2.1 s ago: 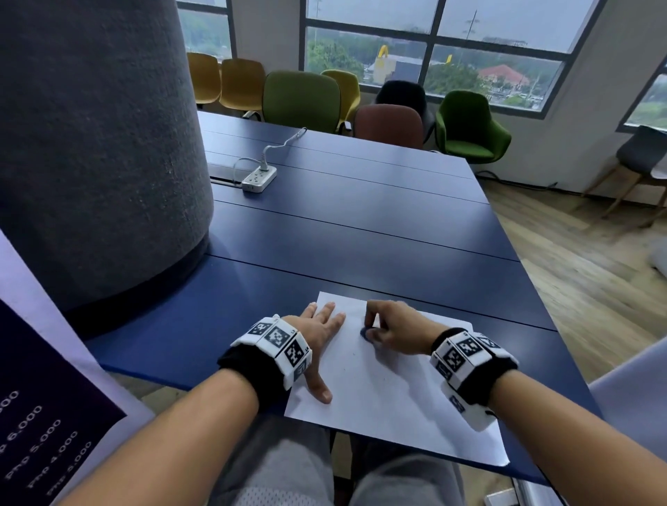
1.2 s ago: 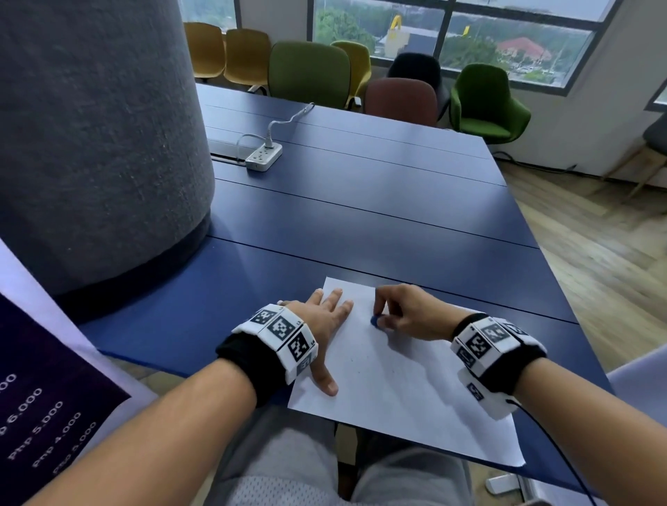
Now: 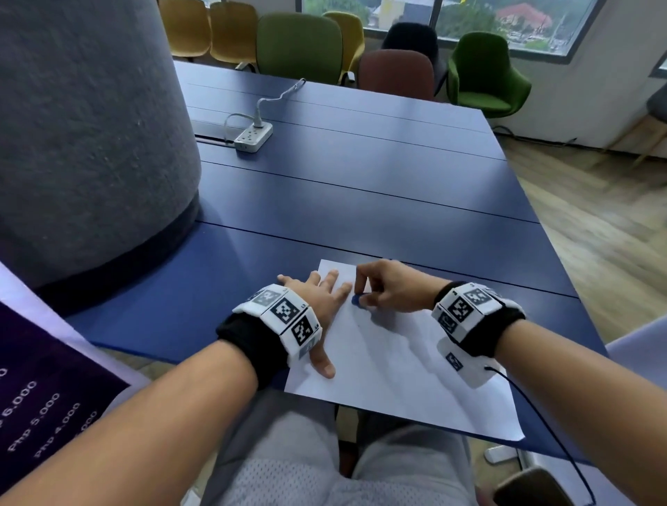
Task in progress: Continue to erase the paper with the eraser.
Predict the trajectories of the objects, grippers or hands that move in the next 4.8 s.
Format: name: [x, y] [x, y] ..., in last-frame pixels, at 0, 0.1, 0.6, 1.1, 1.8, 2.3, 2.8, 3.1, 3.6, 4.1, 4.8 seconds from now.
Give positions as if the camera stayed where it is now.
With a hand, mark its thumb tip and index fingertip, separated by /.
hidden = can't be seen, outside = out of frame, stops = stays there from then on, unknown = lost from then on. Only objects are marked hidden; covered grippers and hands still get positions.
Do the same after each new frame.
small blue eraser: [357, 299] [363, 285] [357, 326] [356, 316] [365, 325] [373, 365] [373, 342] [369, 314] [375, 297] [375, 310] [384, 298]
right hand: [357, 300]/[360, 295] [361, 287]/[365, 281] [357, 328]/[359, 322] [354, 320]/[357, 313] [366, 328]/[368, 322] [372, 368]/[371, 362] [372, 344]/[376, 340] [370, 315]/[371, 310] [373, 296]/[379, 292] [376, 312]/[381, 305] [381, 302]/[388, 301]

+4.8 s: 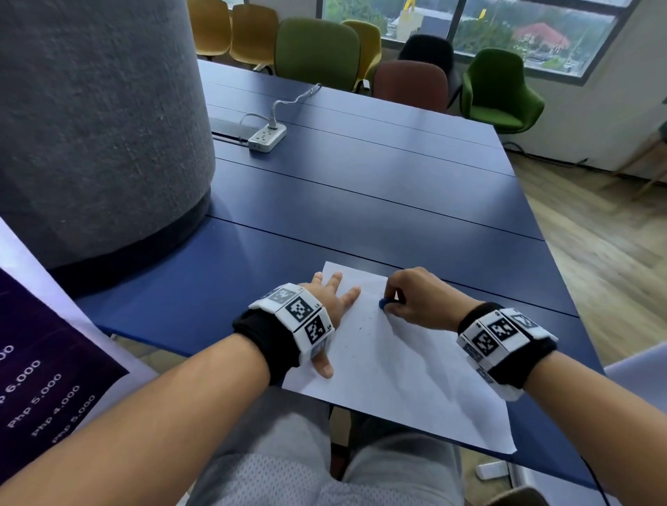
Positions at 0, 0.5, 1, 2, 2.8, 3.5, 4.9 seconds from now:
small blue eraser: [385, 304] [378, 328] [375, 329] [381, 359] [380, 329] [372, 299] [396, 295]
left hand: [320, 374]/[358, 283] [320, 374]/[357, 282] [322, 375]/[357, 283] [321, 374]/[357, 283] [321, 374]/[357, 283] [320, 374]/[357, 283] [353, 362]/[381, 283]
right hand: [382, 307]/[389, 306] [377, 331]/[382, 328] [374, 333]/[379, 331] [383, 365]/[385, 359] [381, 333]/[387, 328] [372, 302]/[380, 300] [396, 297]/[405, 299]

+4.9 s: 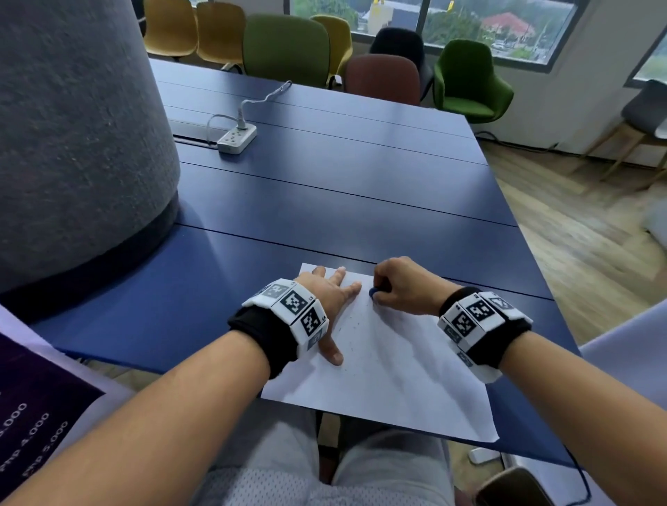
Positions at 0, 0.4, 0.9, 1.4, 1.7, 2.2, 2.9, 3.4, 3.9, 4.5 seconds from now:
small blue eraser: [374, 292] [368, 310] [379, 295] [367, 326] [365, 340] [364, 331] [364, 357] [370, 351] stops
right hand: [374, 294]/[383, 295] [368, 314]/[378, 313] [379, 298]/[387, 296] [367, 333]/[376, 328] [366, 342]/[374, 337] [366, 337]/[371, 331] [366, 366]/[369, 357] [374, 362]/[376, 353] stops

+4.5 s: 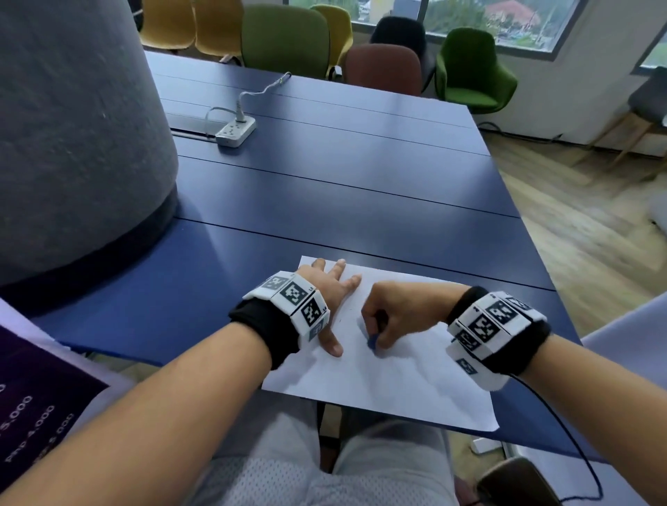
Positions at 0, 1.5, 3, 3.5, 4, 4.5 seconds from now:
small blue eraser: [373, 340] [377, 290] [371, 323] [374, 342] [378, 281] [383, 333]
right hand: [374, 350]/[376, 342] [377, 296]/[386, 294] [372, 333]/[374, 327] [376, 352]/[378, 345] [380, 287]/[383, 283] [385, 340]/[383, 332]

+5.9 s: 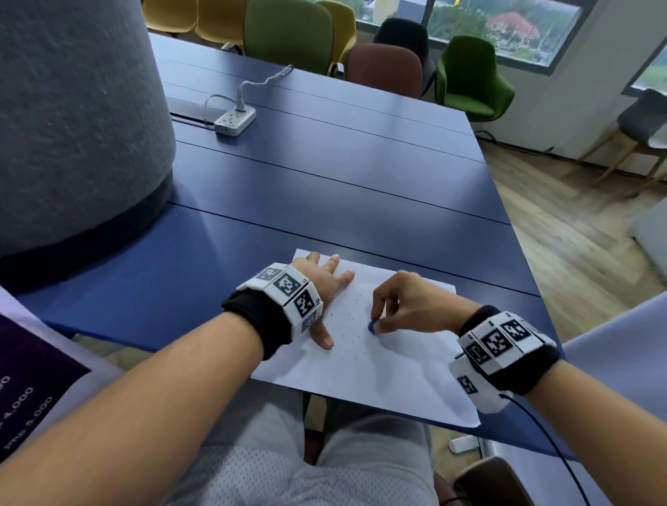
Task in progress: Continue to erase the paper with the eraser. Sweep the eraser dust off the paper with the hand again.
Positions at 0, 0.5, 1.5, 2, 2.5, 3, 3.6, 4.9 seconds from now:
small blue eraser: [373, 326] [368, 320] [366, 337] [360, 353] [405, 341] [422, 372] stops
left hand: [327, 347]/[352, 266] [325, 347]/[352, 267] [326, 347]/[351, 265] [327, 347]/[351, 266] [326, 346]/[350, 266] [322, 309]/[333, 272] [351, 333]/[327, 292] [380, 380]/[362, 322]
right hand: [372, 331]/[377, 326] [372, 324]/[373, 317] [363, 338]/[368, 331] [359, 355]/[363, 349] [403, 342]/[406, 342] [409, 381]/[418, 377] stops

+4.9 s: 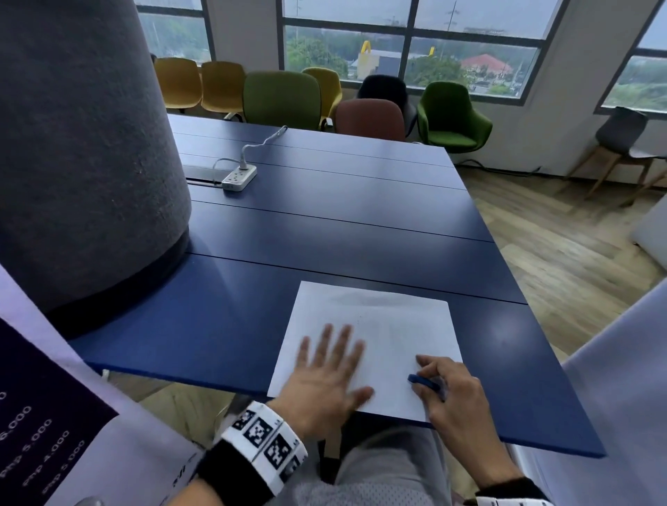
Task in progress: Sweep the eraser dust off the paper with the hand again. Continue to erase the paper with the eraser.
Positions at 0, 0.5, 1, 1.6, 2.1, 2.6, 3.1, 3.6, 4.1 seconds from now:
small blue eraser: [422, 382] [423, 381] [424, 382] [422, 382] [422, 380] [422, 378] [396, 318] [380, 307] [373, 320]
left hand: [378, 387]/[361, 340] [373, 313]/[341, 272] [360, 334]/[327, 299] [365, 328]/[332, 294] [364, 346]/[349, 308] [357, 370]/[347, 308] [355, 379]/[357, 307] [350, 378]/[360, 300] [352, 377]/[362, 298]
right hand: [410, 391]/[414, 383] [409, 391]/[415, 383] [409, 391]/[417, 383] [408, 391]/[416, 385] [409, 391]/[415, 382] [413, 384]/[417, 380] [402, 325]/[398, 317] [381, 311]/[380, 306] [375, 324]/[373, 322]

